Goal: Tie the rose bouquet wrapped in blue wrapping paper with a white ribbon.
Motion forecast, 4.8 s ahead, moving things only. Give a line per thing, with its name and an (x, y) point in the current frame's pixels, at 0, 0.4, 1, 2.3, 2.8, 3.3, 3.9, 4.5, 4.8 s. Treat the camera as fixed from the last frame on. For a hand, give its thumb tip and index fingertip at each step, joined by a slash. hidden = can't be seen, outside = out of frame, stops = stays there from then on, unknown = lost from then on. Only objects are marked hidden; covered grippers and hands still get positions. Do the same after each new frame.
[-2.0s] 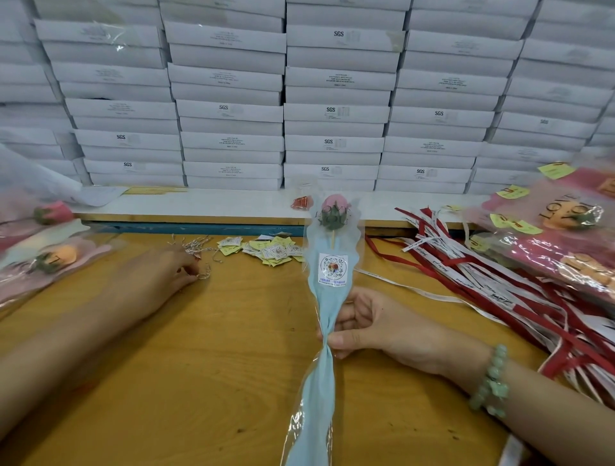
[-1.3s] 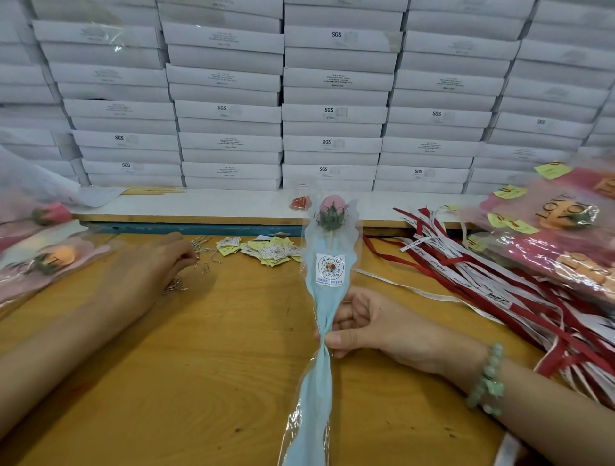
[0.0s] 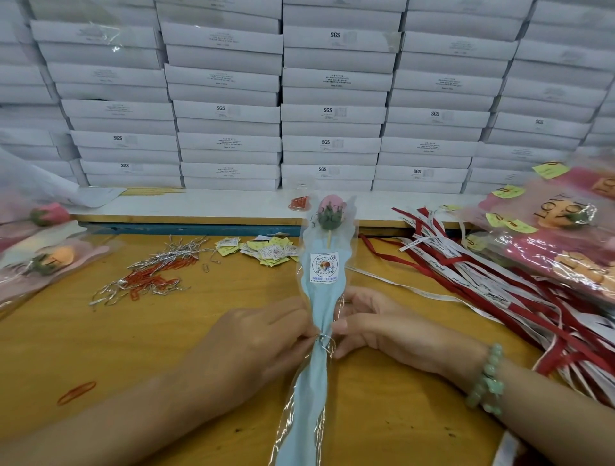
silver twist tie: (324, 338) (324, 337) (322, 339) (328, 338) (323, 334) (326, 338) (329, 340) (324, 324) (315, 320)
left hand: (316, 335)/(310, 340) (314, 335)/(304, 340) (315, 338)/(300, 346) (313, 335)/(298, 342) (313, 332)/(300, 338) (315, 330)/(301, 340) (318, 336)/(306, 343) (325, 325)/(306, 333) (346, 350)/(332, 348)
right hand: (326, 331)/(306, 298) (325, 350)/(304, 301) (325, 346)/(299, 300) (339, 348)/(305, 312) (327, 338)/(306, 303) (327, 345)/(298, 303) (335, 344)/(296, 309) (325, 325)/(307, 285) (319, 321)/(308, 281)

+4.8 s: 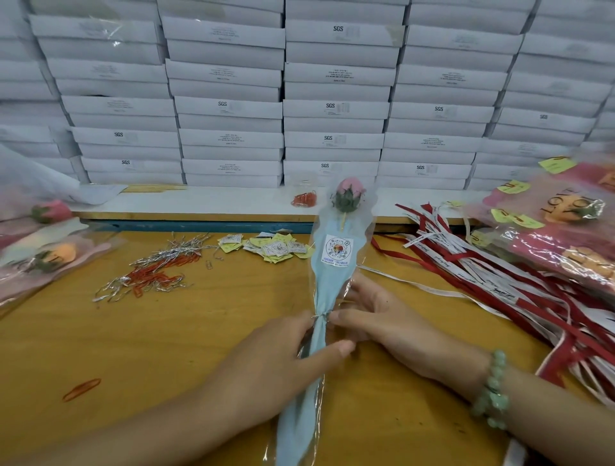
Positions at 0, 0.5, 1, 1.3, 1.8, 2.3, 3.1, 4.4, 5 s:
silver twist tie: (321, 316) (319, 310) (321, 301) (321, 303) (318, 309) (314, 315) (321, 308) (323, 307) (327, 305)
left hand: (354, 346)/(339, 345) (318, 322)/(323, 348) (320, 322)/(327, 349) (321, 326)/(327, 350) (322, 329)/(324, 349) (321, 328)/(309, 346) (317, 326)/(329, 329) (315, 326)/(317, 343) (325, 333)/(330, 331)
right hand: (325, 318)/(313, 277) (321, 311)/(352, 294) (322, 307)/(330, 302) (323, 304)/(326, 300) (323, 308)/(316, 304) (317, 315)/(313, 315) (320, 314)/(323, 294) (321, 307)/(316, 307) (326, 305)/(336, 305)

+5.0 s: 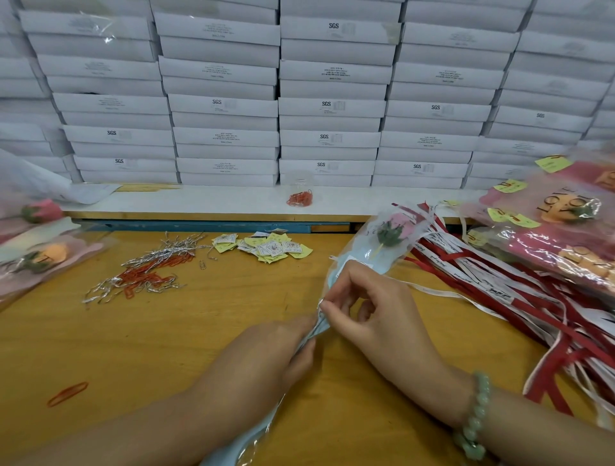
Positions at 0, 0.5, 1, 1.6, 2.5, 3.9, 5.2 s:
pink rose bouquet in blue wrapping: (323, 316) (318, 313) (310, 306) (307, 301) (313, 301) (319, 301) (315, 304)
silver twist tie: (320, 306) (306, 307) (305, 316) (307, 308) (305, 318) (312, 315) (308, 312)
left hand: (319, 334)/(324, 332) (317, 340)/(319, 277) (306, 326)/(314, 342) (302, 317)/(316, 323) (307, 317)/(324, 321) (319, 308)/(348, 279) (314, 311)/(341, 272)
right hand: (319, 306)/(330, 306) (319, 316)/(317, 316) (313, 322)/(299, 312) (307, 314)/(313, 311) (306, 324)/(309, 317) (313, 320)/(301, 311) (311, 316)/(307, 321)

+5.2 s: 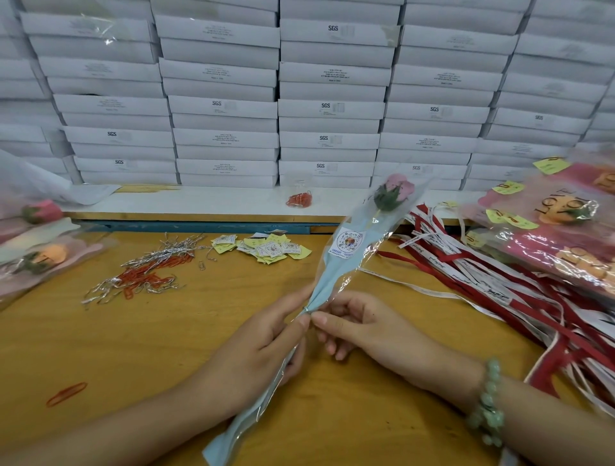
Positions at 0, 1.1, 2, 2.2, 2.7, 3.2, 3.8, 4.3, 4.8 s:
silver twist tie: (307, 312) (303, 317) (300, 320) (301, 321) (303, 327) (304, 319) (303, 316) (302, 320) (300, 322)
left hand: (312, 311)/(339, 273) (303, 318)/(330, 294) (300, 319)/(317, 275) (301, 321)/(319, 278) (301, 317)/(316, 279) (306, 320)/(320, 278) (302, 314)/(320, 275) stops
right hand: (309, 317)/(305, 321) (308, 319)/(308, 327) (304, 336)/(301, 338) (306, 334)/(304, 341) (299, 343)/(300, 339) (309, 323)/(315, 344) (309, 320)/(311, 324) (307, 338)/(306, 334) (309, 337)/(310, 339)

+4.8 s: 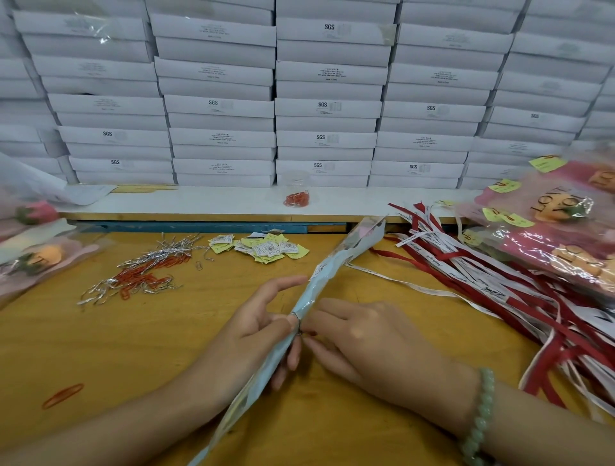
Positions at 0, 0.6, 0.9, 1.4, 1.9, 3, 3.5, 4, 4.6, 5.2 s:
pink rose bouquet in blue wrapping: (301, 308) (300, 307) (302, 307) (303, 307) (309, 315) (301, 340) (299, 339) (267, 333) (321, 346) (323, 350)
silver twist tie: (298, 321) (300, 324) (300, 321) (297, 315) (305, 324) (295, 352) (292, 351) (261, 343) (317, 361) hidden
white ribbon with black lettering: (421, 289) (421, 289) (421, 289) (403, 283) (392, 332) (372, 365) (325, 356) (292, 352) (325, 373) (335, 362)
left hand: (299, 315)/(316, 276) (302, 312)/(318, 275) (303, 312)/(320, 272) (306, 313)/(320, 271) (315, 325)/(333, 280) (289, 342)/(298, 334) unknown
right hand: (307, 336)/(308, 338) (306, 325)/(306, 341) (302, 325)/(301, 346) (399, 274)/(408, 263) (349, 326)/(349, 325) (316, 357)/(320, 355) (329, 356)/(327, 356) (335, 358)/(338, 361) (362, 385)/(352, 379) (364, 269)/(360, 304)

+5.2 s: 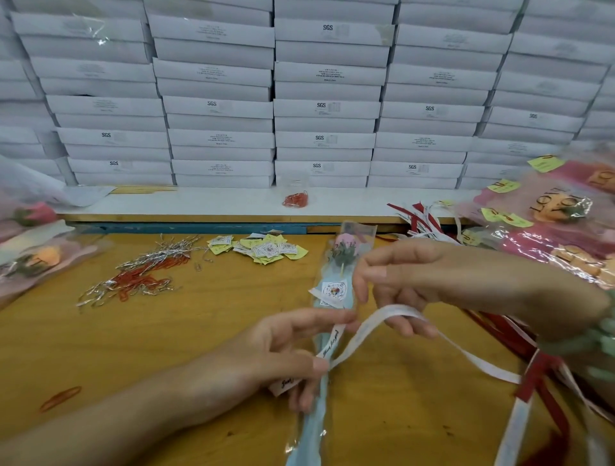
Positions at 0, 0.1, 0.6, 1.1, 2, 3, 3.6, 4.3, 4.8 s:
pink rose bouquet in blue wrapping: (322, 351) (322, 351) (323, 351) (321, 349) (319, 346) (310, 343) (307, 339) (319, 341) (324, 341)
white ribbon with black lettering: (333, 363) (334, 362) (334, 354) (327, 346) (332, 351) (321, 334) (318, 343) (323, 350) (327, 349)
left hand: (333, 365)/(361, 316) (331, 364)/(361, 323) (328, 357)/(352, 345) (326, 350)/(345, 333) (323, 340)/(328, 336) (324, 343)/(327, 333) (296, 355)/(302, 344) (264, 362)/(270, 357) (269, 309)/(265, 324)
right hand: (362, 270)/(359, 305) (371, 242)/(360, 283) (343, 268)/(333, 226) (338, 332)/(334, 323) (352, 331)/(350, 340) (310, 332)/(307, 310) (329, 320)/(334, 326) (368, 343)/(381, 349) (377, 318)/(385, 348)

